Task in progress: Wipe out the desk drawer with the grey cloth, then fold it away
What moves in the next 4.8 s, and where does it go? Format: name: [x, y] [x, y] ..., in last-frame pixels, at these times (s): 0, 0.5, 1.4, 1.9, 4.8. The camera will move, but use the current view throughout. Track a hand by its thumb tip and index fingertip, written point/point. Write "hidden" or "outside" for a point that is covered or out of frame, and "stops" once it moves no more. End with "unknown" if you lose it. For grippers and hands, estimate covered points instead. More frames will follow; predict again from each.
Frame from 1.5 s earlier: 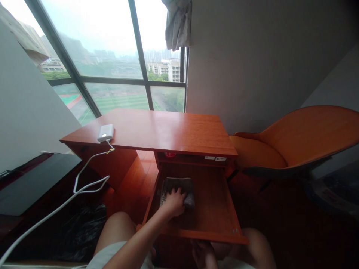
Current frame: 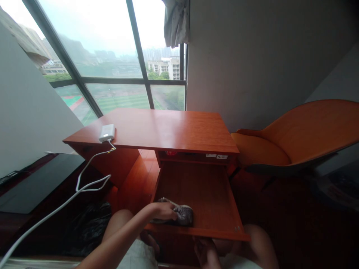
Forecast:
grey cloth: [176, 213] [215, 216] [216, 214] [212, 191] [175, 168]
left hand: [174, 220]/[176, 220] [221, 231]/[217, 227] [225, 222]/[225, 219] [222, 195]/[220, 193] [182, 170]/[184, 162]
right hand: [200, 238]/[202, 235] [203, 227]/[201, 229] [222, 229]/[224, 227] [204, 234]/[207, 231] unknown

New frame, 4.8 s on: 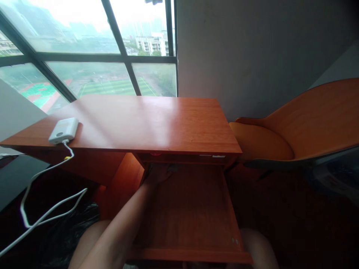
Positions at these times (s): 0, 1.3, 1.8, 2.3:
grey cloth: [163, 170] [185, 170] [173, 176] [159, 183]
left hand: [171, 171]/[173, 162] [190, 171]/[194, 163] unknown

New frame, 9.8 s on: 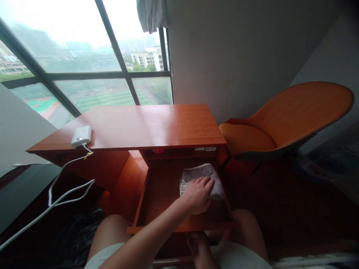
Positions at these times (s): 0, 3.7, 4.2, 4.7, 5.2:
grey cloth: [201, 182] [208, 206] [200, 172] [186, 165] [186, 197]
left hand: [210, 203]/[216, 184] [213, 224]/[217, 212] [207, 186]/[210, 170] [192, 169]/[194, 158] [191, 207]/[193, 203]
right hand: [191, 226]/[193, 225] [191, 233]/[195, 230] [215, 215]/[216, 213] [200, 225]/[199, 223] [198, 226]/[195, 225]

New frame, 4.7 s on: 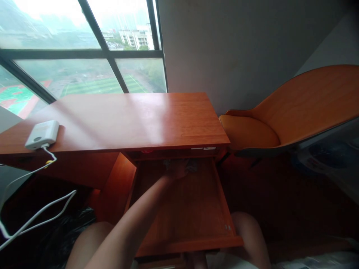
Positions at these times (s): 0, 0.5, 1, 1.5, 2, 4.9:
grey cloth: [181, 165] [180, 207] [171, 204] [156, 166] [184, 169] [93, 194]
left hand: [187, 171]/[190, 157] [186, 219]/[188, 213] [163, 216]/[178, 205] [162, 161]/[167, 154] [197, 178]/[196, 163] [83, 192]/[99, 187]
right hand: [196, 234]/[195, 231] [193, 234]/[191, 232] [187, 244]/[192, 242] [188, 241]/[193, 239] [187, 241]/[192, 237] [185, 246]/[190, 241]

